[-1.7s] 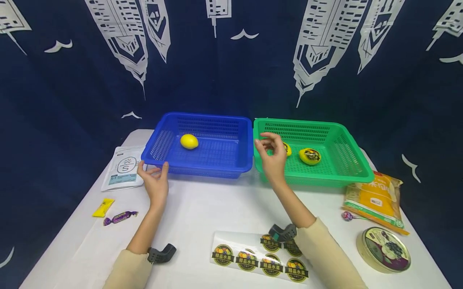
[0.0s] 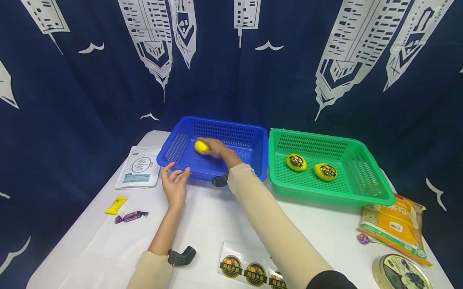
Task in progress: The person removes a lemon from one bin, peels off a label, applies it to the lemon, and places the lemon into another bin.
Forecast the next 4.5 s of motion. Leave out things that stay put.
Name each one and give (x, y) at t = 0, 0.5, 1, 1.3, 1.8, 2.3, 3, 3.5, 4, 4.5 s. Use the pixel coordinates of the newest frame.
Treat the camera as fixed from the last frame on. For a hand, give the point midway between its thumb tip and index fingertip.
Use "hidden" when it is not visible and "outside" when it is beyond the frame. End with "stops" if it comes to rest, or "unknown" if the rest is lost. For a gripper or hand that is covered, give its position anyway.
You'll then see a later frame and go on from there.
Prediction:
yellow lemon: (202, 147) (204, 151) (205, 145) (206, 136) (243, 174) (270, 218) (274, 219) stops
left hand: (186, 166) (187, 166) (187, 165) (188, 165) (189, 165) (189, 166) (219, 182) (261, 250) (256, 242) (252, 243)
right hand: (204, 146) (205, 150) (206, 144) (207, 137) (244, 174) (271, 219) (277, 220) (289, 236) (286, 246) (289, 250)

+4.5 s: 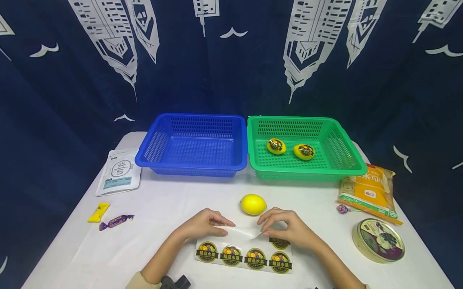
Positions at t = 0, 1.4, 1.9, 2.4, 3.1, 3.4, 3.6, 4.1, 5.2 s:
yellow lemon: (253, 205) (252, 204) (252, 204) (252, 203) (252, 204) (252, 205) (252, 206) (251, 206) (265, 182)
round black and gold label: (260, 234) (256, 206) (254, 206) (255, 206) (255, 207) (253, 208) (252, 209) (251, 206) (263, 184)
left hand: (235, 230) (258, 204) (257, 204) (256, 204) (255, 199) (254, 200) (253, 203) (258, 208) (270, 184)
right hand: (269, 232) (262, 199) (260, 198) (260, 204) (259, 206) (262, 202) (261, 203) (261, 202) (326, 169)

